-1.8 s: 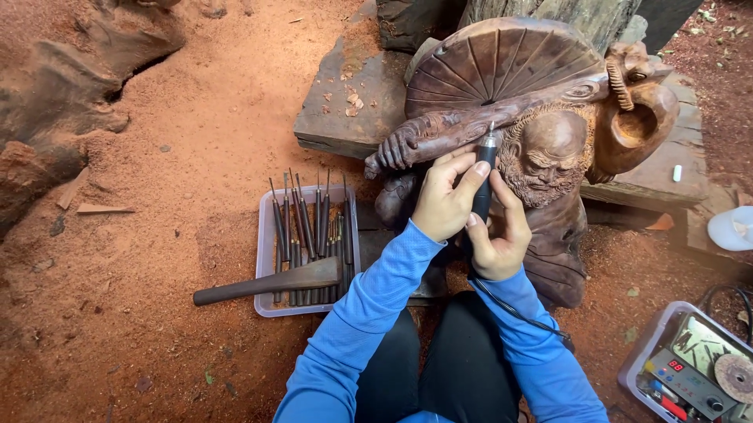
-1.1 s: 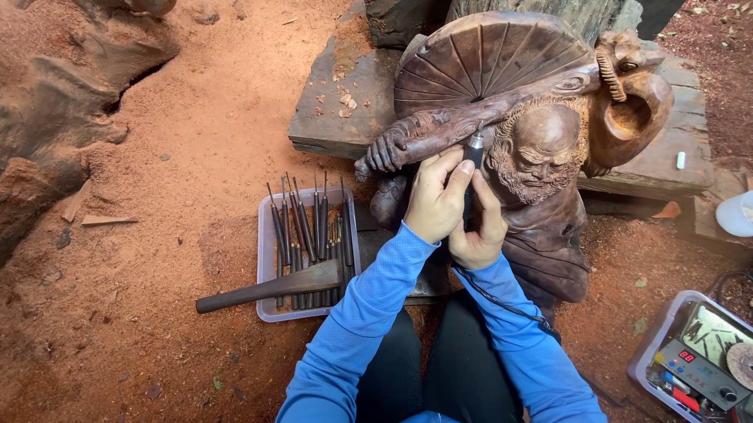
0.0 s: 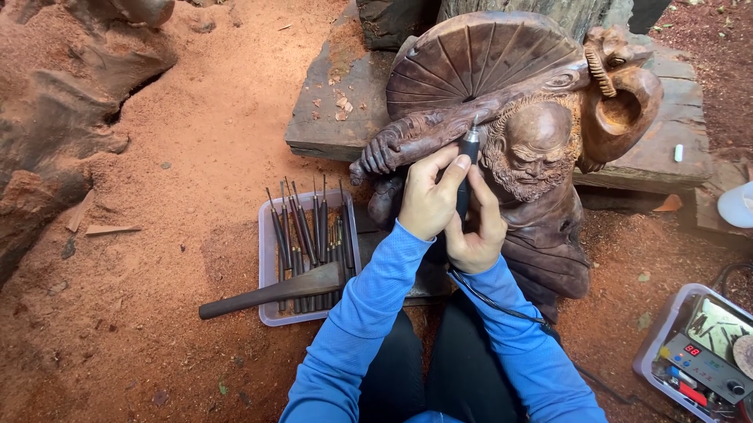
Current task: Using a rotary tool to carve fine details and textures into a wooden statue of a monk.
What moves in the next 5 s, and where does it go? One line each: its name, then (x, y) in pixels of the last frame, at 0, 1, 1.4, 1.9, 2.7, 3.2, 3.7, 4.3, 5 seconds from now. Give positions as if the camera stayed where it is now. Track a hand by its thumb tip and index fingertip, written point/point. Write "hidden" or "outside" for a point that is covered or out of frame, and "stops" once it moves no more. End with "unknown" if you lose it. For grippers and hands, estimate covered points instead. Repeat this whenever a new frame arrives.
black rotary carving tool: (465, 174) (463, 178) (468, 185) (469, 184) (448, 199) (449, 198) (452, 197) (455, 195) (463, 206)
left hand: (466, 159)/(479, 157) (461, 164)/(475, 158) (464, 173)/(475, 165) (464, 171)/(473, 164) (449, 185)/(459, 182) (448, 185)/(460, 176) (449, 185)/(459, 176) (453, 184)/(461, 175) (464, 190)/(463, 181)
right hand: (444, 202)/(472, 166) (441, 201)/(474, 167) (446, 209)/(478, 177) (448, 208)/(477, 175) (438, 229)/(459, 189) (439, 229)/(460, 189) (439, 227)/(462, 188) (439, 224)/(467, 186) (440, 222)/(472, 194)

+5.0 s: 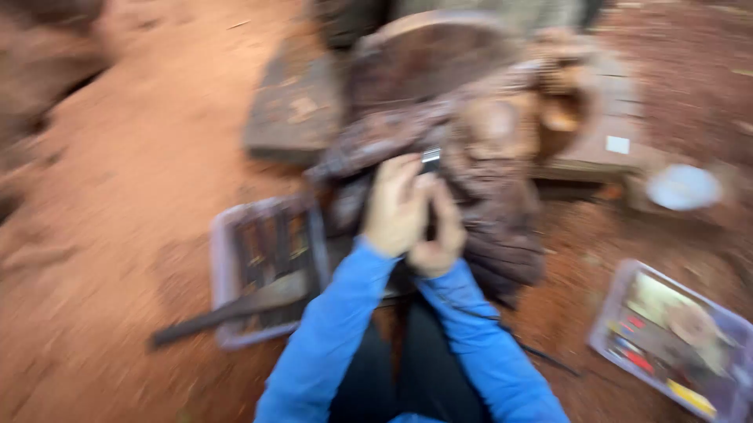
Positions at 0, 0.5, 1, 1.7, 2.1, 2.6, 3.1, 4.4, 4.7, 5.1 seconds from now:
black rotary carving tool: (429, 194) (437, 217) (437, 220) (414, 199) (433, 211) (465, 282) (499, 303) (433, 283) (431, 278) (420, 239)
left hand: (428, 178)/(427, 169) (432, 211)/(444, 193) (432, 210)/(444, 194) (407, 192)/(421, 197) (429, 221)/(426, 203) (339, 377)/(344, 348) (368, 330)/(372, 318) (422, 272)/(434, 253) (424, 262)/(435, 250) (407, 223)/(418, 217)
right hand: (408, 213)/(436, 181) (430, 250)/(450, 208) (430, 252)/(442, 210) (414, 225)/(426, 176) (422, 242)/(451, 197) (455, 312)/(480, 267) (489, 333)/(521, 283) (435, 305)/(440, 264) (438, 300)/(437, 257) (423, 260)/(416, 222)

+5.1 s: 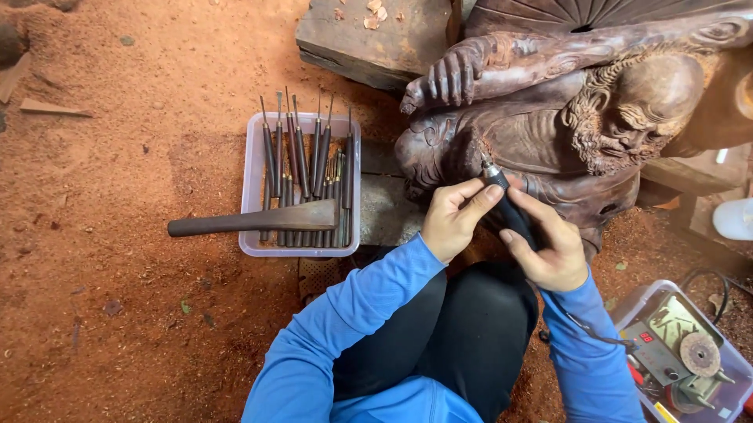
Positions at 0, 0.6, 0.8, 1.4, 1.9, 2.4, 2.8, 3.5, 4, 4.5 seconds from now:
black rotary carving tool: (509, 208) (498, 188) (498, 187) (506, 182) (504, 177) (513, 200) (509, 262) (515, 274) (547, 271) (536, 248)
left hand: (507, 186)/(517, 183) (484, 168)/(496, 166) (485, 168)/(498, 164) (493, 164)/(497, 161) (491, 160)/(495, 158) (509, 187)/(514, 184) (512, 256)/(520, 255) (522, 264)/(537, 259) (564, 267)/(540, 276) (549, 239)/(532, 244)
right hand: (499, 231)/(511, 188) (490, 211)/(490, 176) (489, 211)/(492, 175) (497, 202)/(498, 171) (500, 198)/(498, 165) (500, 225)/(517, 186) (501, 290)/(528, 245) (502, 302)/(532, 259) (524, 279)/(566, 258) (515, 259)/(554, 238)

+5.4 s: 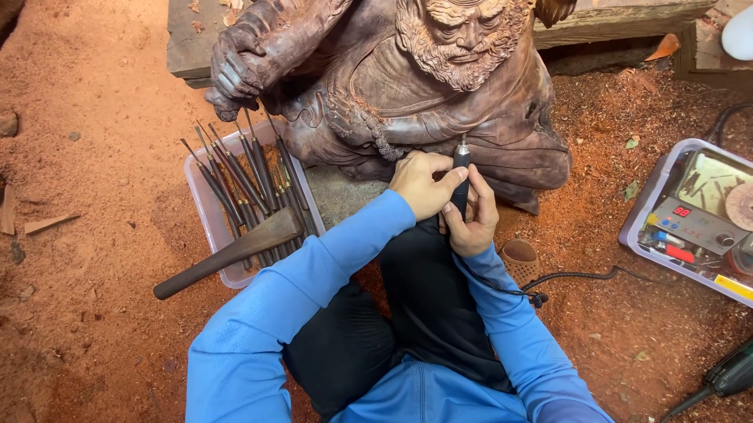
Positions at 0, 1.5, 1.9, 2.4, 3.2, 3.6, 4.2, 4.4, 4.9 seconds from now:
black rotary carving tool: (460, 184) (458, 188) (464, 189) (472, 191) (614, 225) (640, 235) (732, 189) outside outside
left hand: (461, 175)/(457, 173) (462, 178)/(449, 191) (468, 179)/(450, 193) (474, 184)/(460, 194) (429, 277)/(440, 266) (318, 292)/(316, 285) (414, 299)/(417, 288) (591, 240)/(601, 196) (651, 105)/(662, 81)
right hand: (445, 202)/(474, 169) (446, 206)/(476, 173) (450, 211)/(481, 176) (456, 217)/(491, 181) (593, 248)/(603, 207) (617, 257)/(625, 217) (682, 223)/outside (741, 174)/outside (731, 109)/outside

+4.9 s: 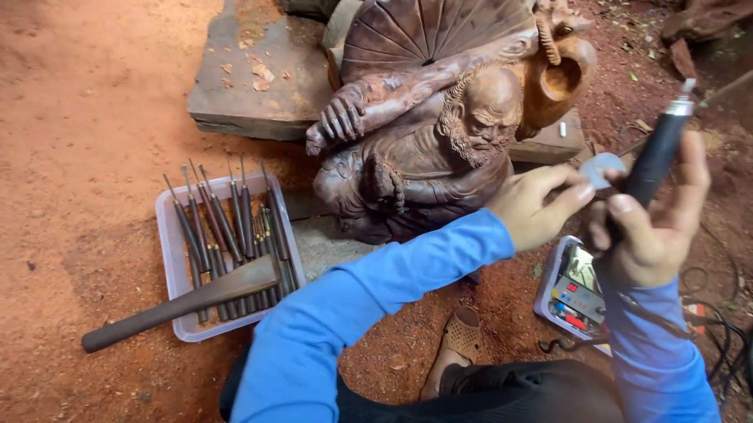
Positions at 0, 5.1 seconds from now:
clear plastic tray of chisels and mallet: (228, 255) (129, 25)
left hand: (582, 193)/(581, 183) (163, 119)/(170, 121)
right hand: (616, 202)/(692, 136) (632, 216)/(612, 206)

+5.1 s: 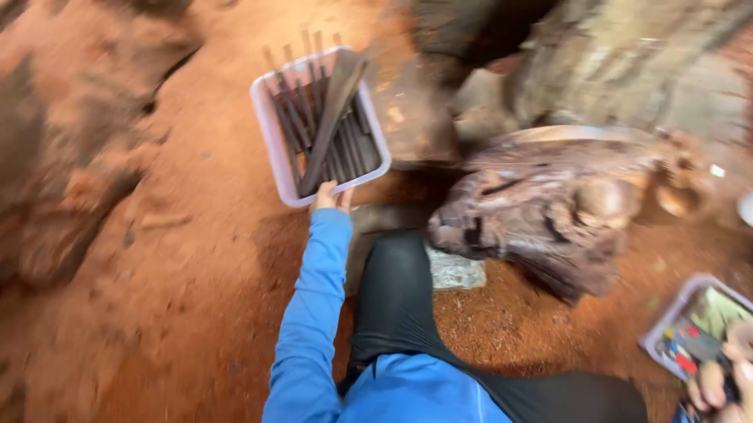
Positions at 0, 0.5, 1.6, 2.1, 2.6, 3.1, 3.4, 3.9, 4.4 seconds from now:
black rotary carving tool: hidden outside (674, 273) (636, 246) (637, 220) (641, 217) (643, 213) (640, 213) (643, 223)
clear plastic tray of chisels and mallet: (320, 126) (363, 102) (371, 100) stops
left hand: (331, 184)/(332, 181) (367, 158)/(373, 158) (450, 234)/(457, 226) (591, 269)/(601, 247) (634, 222)/(633, 225) (640, 218)/(638, 230) (644, 216)/(643, 223) (641, 218)/(640, 224) (649, 226)/(646, 228)
right hand: (748, 368)/(730, 349) (725, 370)/outside (640, 306)/(712, 261) (615, 272)/(664, 234) (623, 247)/(661, 204) (627, 247)/(666, 204) (628, 244)/(670, 201) (621, 243)/(665, 204) (622, 255)/(666, 215)

